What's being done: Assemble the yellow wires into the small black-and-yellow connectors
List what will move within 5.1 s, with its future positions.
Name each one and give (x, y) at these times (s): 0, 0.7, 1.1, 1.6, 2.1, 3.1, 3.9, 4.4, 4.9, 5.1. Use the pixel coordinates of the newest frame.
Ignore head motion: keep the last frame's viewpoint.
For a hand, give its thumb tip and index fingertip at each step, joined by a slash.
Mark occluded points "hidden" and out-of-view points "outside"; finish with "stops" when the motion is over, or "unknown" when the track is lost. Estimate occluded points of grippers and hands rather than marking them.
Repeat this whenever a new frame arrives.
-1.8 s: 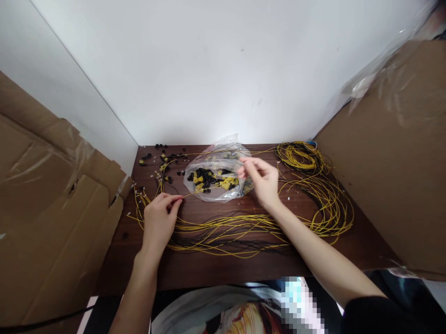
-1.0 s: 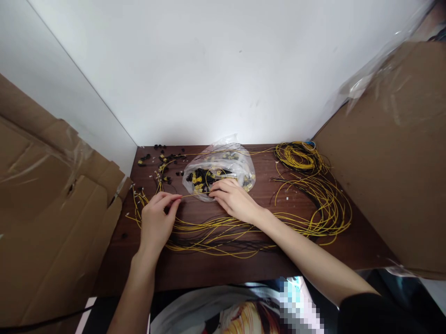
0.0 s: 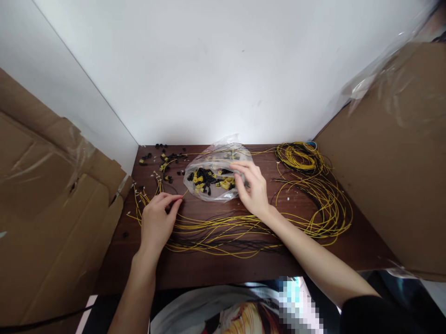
single yellow wire: (213, 167) (188, 196) (200, 185) (193, 196) (208, 174) (191, 198) (217, 174) (264, 168) (333, 181) (305, 160)
left hand: (181, 199)/(183, 199) (186, 203)/(190, 202) (185, 202)/(188, 200) (187, 202)/(191, 198) (183, 201)/(185, 197) (185, 202)/(187, 199) (173, 196)/(172, 205) (171, 194)/(172, 198) (195, 179)/(200, 176) (219, 176)/(219, 157)
right hand: (238, 177)/(228, 168) (204, 214)/(190, 203) (216, 201)/(198, 192) (210, 210)/(195, 203) (226, 186)/(214, 170) (208, 212)/(193, 209) (238, 177)/(225, 182) (281, 161)/(276, 168) (331, 149)/(321, 164) (302, 152)/(310, 164)

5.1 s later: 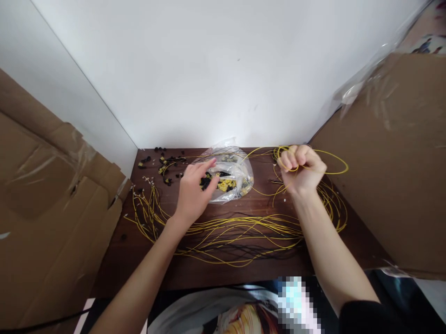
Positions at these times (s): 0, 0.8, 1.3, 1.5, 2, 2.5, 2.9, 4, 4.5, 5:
single yellow wire: (300, 162) (255, 191) (256, 194) (257, 203) (265, 210) (278, 188) stops
small black connector: hidden hidden hidden hidden hidden hidden hidden (209, 178) (211, 179) (223, 182)
left hand: (218, 178)/(217, 160) (224, 183)/(230, 182) (223, 200)/(235, 208) (229, 199)/(233, 201) (228, 189)/(228, 198) (230, 194)/(228, 205) (223, 187)/(226, 188) (206, 183)/(211, 178) (208, 180)/(213, 180) (224, 184)/(222, 182)
right hand: (297, 154)/(304, 166) (262, 175)/(258, 174) (259, 173)/(254, 173) (258, 168)/(257, 162) (253, 163)/(256, 155) (227, 191)/(223, 190) (228, 181)/(229, 183) stops

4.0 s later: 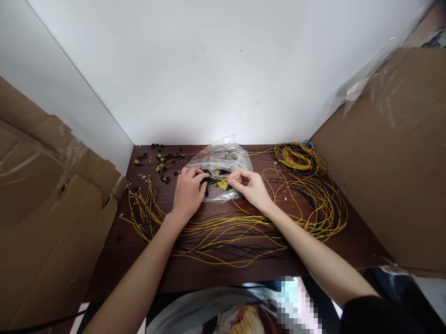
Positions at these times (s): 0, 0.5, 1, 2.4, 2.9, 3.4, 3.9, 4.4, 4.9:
small black connector: (208, 176) (210, 177) (223, 180) stops
left hand: (205, 182)/(210, 176) (208, 178)/(212, 178) (224, 182)/(222, 181) stops
right hand: (228, 181)/(228, 181) (227, 181)/(227, 182) (228, 181)/(227, 181) (232, 185)/(231, 188) stops

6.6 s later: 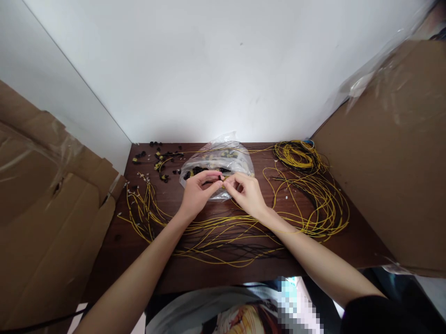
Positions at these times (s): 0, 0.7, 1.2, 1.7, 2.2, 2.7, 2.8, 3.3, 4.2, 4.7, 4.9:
left hand: (224, 184)/(223, 176) (222, 180)/(219, 172) (223, 180)/(222, 177) (225, 186)/(225, 177) (223, 183)/(226, 178) (222, 182)/(226, 178) (222, 182)/(227, 178) (223, 183)/(228, 178) (227, 186)/(228, 180) (227, 186)/(226, 184) (228, 187)/(225, 186)
right hand: (225, 184)/(225, 188) (227, 184)/(227, 189) (226, 182)/(224, 186) (226, 182)/(225, 183) (231, 174)/(231, 174) (229, 176)/(229, 176) (229, 175)/(229, 177) (233, 171)/(234, 173) (230, 175)/(230, 175) (229, 177)/(227, 176) (227, 179)/(227, 179)

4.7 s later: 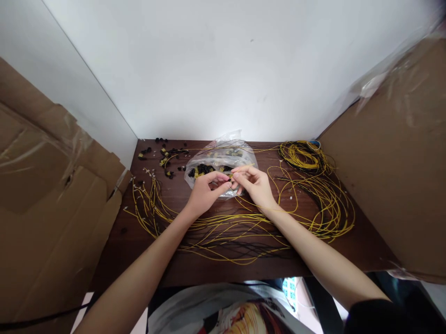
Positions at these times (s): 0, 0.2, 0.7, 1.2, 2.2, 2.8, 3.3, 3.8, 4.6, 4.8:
single yellow wire: (285, 186) (286, 185) (286, 185) (284, 186) (283, 187) (282, 187) (281, 187) (280, 188) (280, 193) (276, 196)
small black connector: (231, 178) (230, 178) (229, 178) (227, 178) (229, 178) (229, 179) (228, 178) (228, 178) (234, 173) (240, 168)
left hand: (231, 184)/(230, 182) (232, 185)/(229, 184) (231, 184)/(227, 182) (230, 184)/(227, 182) (230, 184)/(227, 181) (229, 183)/(229, 181) (230, 184)/(228, 184) (230, 184)/(228, 184) (228, 180)/(231, 179) (234, 191)/(239, 193)
right hand: (234, 175)/(232, 173) (232, 176)/(231, 177) (234, 174)/(233, 173) (237, 171)/(238, 172) (235, 173)/(235, 174) (233, 175)/(234, 177) (231, 178)/(231, 178) (230, 179)/(232, 177) (239, 170)/(239, 170) (245, 165)/(244, 165)

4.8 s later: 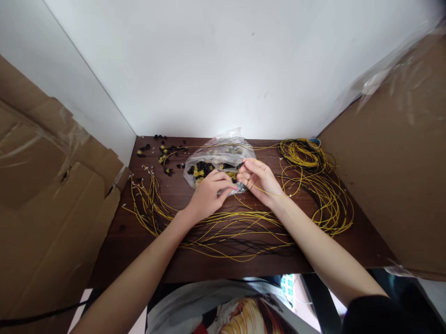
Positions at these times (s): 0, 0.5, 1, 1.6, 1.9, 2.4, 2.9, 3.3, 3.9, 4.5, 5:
single yellow wire: (275, 194) (272, 193) (255, 171) (245, 159) (245, 157) (237, 151) (232, 157) (233, 202) (221, 222) (247, 239) (245, 235)
small black connector: (240, 165) (246, 163) (250, 160) (252, 165) (254, 165) (261, 153) (272, 144) (270, 148) (270, 149) (241, 159) (235, 174)
left hand: (234, 188)/(239, 190) (237, 193)/(237, 197) (200, 159)/(200, 159) (192, 164)/(189, 161) (194, 162)/(192, 162) (177, 157)/(175, 160) (168, 150)/(166, 152) (165, 156)/(159, 157) (171, 154)/(165, 152) (195, 157)/(196, 154) (224, 175)/(228, 172)
right hand: (245, 163)/(244, 162) (249, 158)/(248, 158) (253, 155)/(251, 156) (247, 161)/(251, 161) (248, 161)/(253, 163) (257, 159)/(263, 149) (272, 144)/(268, 151) (273, 144)/(275, 160) (273, 148)/(274, 162) (249, 165)/(241, 170) (238, 173)/(232, 178)

